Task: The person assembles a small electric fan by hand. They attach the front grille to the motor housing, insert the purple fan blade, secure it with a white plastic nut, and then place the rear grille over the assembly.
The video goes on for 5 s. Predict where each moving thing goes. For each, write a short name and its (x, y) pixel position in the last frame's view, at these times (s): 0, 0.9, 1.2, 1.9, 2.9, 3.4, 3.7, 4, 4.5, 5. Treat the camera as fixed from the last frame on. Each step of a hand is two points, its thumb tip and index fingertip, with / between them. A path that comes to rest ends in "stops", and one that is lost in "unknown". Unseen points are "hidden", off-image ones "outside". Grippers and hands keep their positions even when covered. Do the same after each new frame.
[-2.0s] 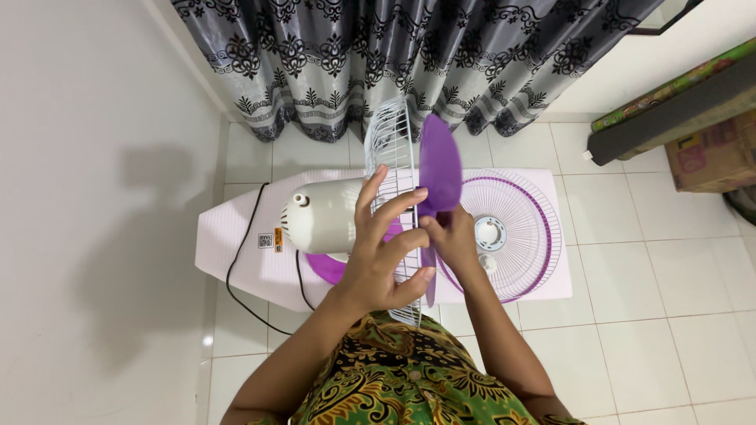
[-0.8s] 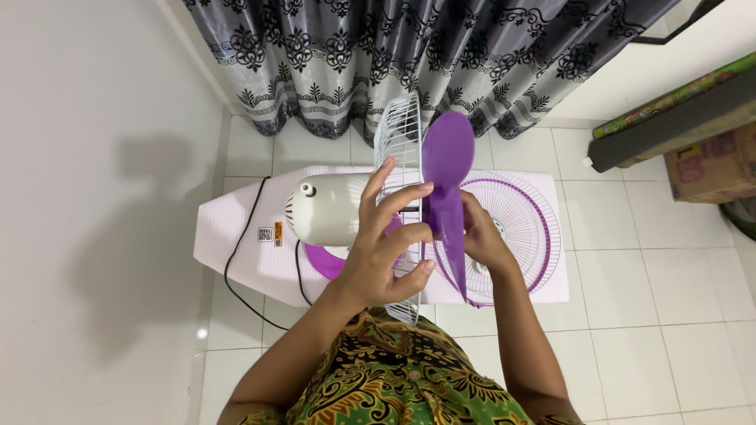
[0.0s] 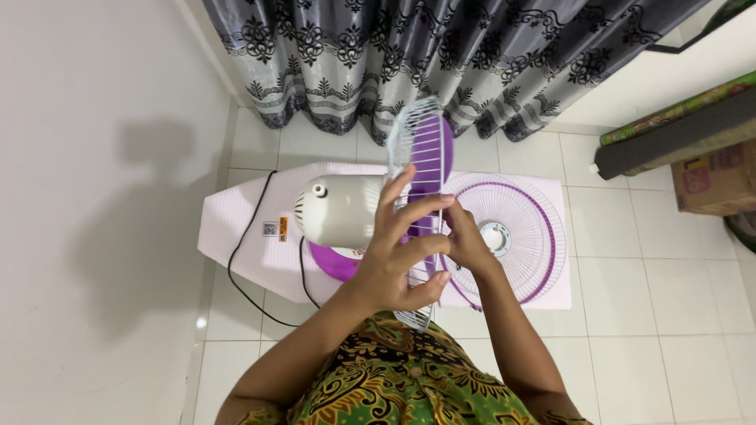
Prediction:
purple fan blade: (430, 201) (434, 207) (440, 211) (447, 214) (395, 201) stops
white plastic blade nut: (491, 273) (491, 273) (491, 273) hidden hidden (466, 269) (461, 268) (470, 263) (547, 241) (533, 254)
white and purple table fan body with wire grille: (347, 210) (338, 211) (346, 213) (363, 208) (323, 187) stops
left hand: (446, 273)/(444, 254) (406, 226)/(400, 177) (410, 238)/(416, 183) (418, 227)/(415, 182) (523, 325)/(544, 301) (442, 265)/(450, 254) (437, 261)/(442, 254) (444, 261)/(450, 245) (536, 262)/(551, 217) (528, 279)/(527, 213)
right hand: (422, 238)/(428, 200) (453, 228)/(448, 199) (460, 229)/(456, 200) (454, 244)/(452, 198) (513, 241)/(513, 227) (461, 275)/(467, 257) (455, 275)/(458, 258) (469, 264)/(468, 253) (538, 247)/(534, 226) (519, 261)/(511, 230)

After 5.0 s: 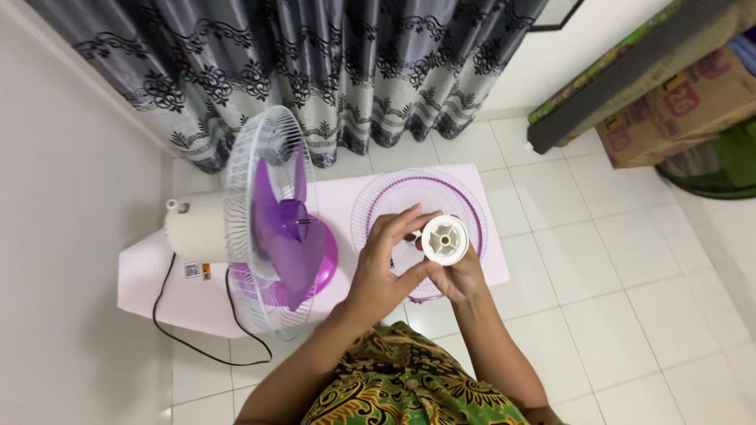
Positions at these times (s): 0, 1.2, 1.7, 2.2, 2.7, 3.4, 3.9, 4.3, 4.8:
white plastic blade nut: (444, 240) (347, 232) (367, 214) (345, 219) (314, 233) (316, 225) stops
left hand: (440, 266)/(418, 205) (364, 252)/(334, 204) (350, 264)/(338, 239) (323, 276)/(319, 267) (310, 263)/(291, 237) (310, 255)/(291, 228) stops
right hand: (445, 248)/(434, 220) (381, 230)/(371, 206) (396, 216)/(392, 195) (376, 219)/(371, 200) (335, 237)/(334, 216) (336, 219)/(335, 211) (337, 207)/(333, 206) (330, 228)/(332, 206) (330, 226)/(334, 207)

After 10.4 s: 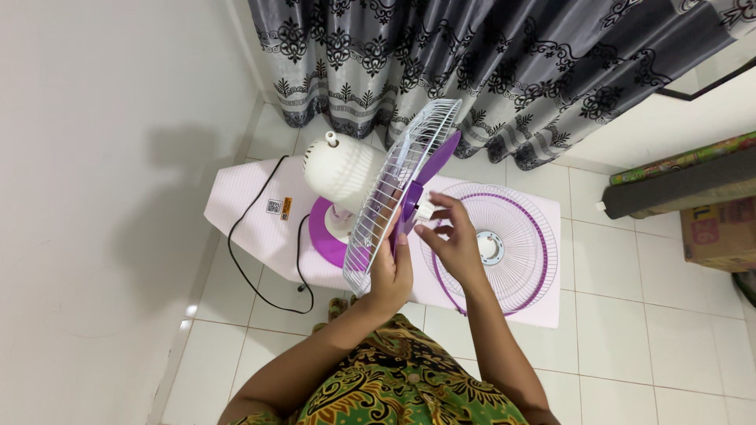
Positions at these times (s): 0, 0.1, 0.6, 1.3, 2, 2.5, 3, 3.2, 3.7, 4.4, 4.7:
right hand: (421, 226)/(434, 201) (431, 222)/(442, 198) (436, 213)/(439, 202) (427, 215)/(431, 206) (436, 205)/(434, 201) (431, 210)/(426, 211) (426, 213)/(427, 215) (429, 222)/(441, 206) (433, 210)/(425, 216) (424, 224)/(433, 213) (423, 226)/(428, 215)

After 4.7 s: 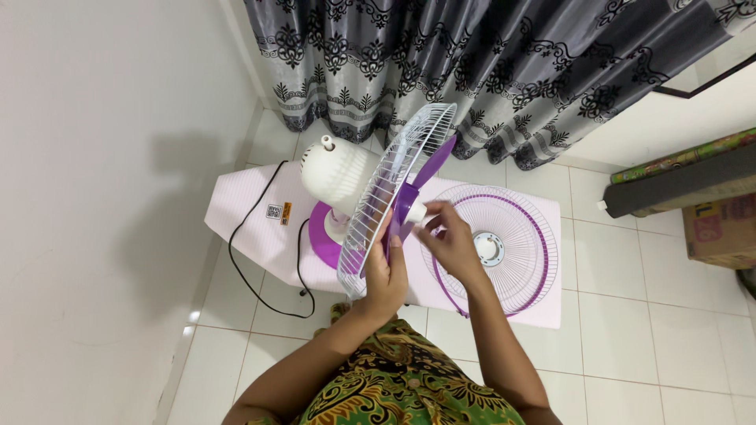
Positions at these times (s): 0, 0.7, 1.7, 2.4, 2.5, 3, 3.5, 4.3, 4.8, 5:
white and purple table fan body with wire grille: (341, 175) (342, 179) (342, 177) (348, 175) (348, 176) (357, 174) (351, 182) (344, 187) (338, 187) (333, 191)
right hand: (420, 227)/(425, 216) (428, 208)/(420, 217) (417, 209)/(411, 231) (407, 224)/(420, 211) (415, 215)/(411, 224) (417, 211)/(419, 227) (406, 226)/(421, 206) (416, 210)/(417, 228) (408, 221)/(421, 207) (408, 221)/(418, 210)

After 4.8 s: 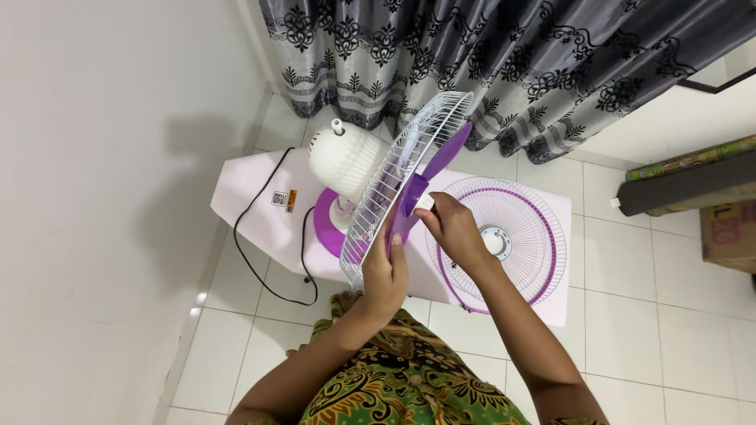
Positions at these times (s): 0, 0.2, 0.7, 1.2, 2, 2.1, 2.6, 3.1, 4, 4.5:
purple fan blade: (412, 194) (411, 195) (404, 192) (409, 191) (429, 170) (429, 168) (425, 171) (412, 208) (420, 181) (420, 184)
white plastic blade nut: (424, 202) (422, 203) (417, 198) (420, 198) (428, 189) (429, 188) (433, 182) (427, 182) hidden hidden
white and purple table fan body with wire grille: (350, 162) (345, 165) (323, 178) (321, 183) (308, 219) (316, 210) (340, 183) (356, 181) stops
left hand: (398, 236)/(392, 211) (396, 236)/(392, 210) (388, 233)/(382, 206) (423, 260)/(407, 238) (436, 206)/(435, 148) (435, 206)/(434, 149) (418, 221)/(442, 206) (416, 199)/(421, 187) (434, 208)/(427, 211) (433, 210)/(433, 210)
right hand: (417, 211)/(430, 198) (417, 211)/(427, 201) (410, 211)/(423, 192) (413, 205)/(429, 209) (436, 180)/(429, 177) (437, 180)/(431, 177) (431, 187)/(428, 181) (426, 191)/(425, 191) (428, 207)/(427, 200) (428, 210)/(428, 205)

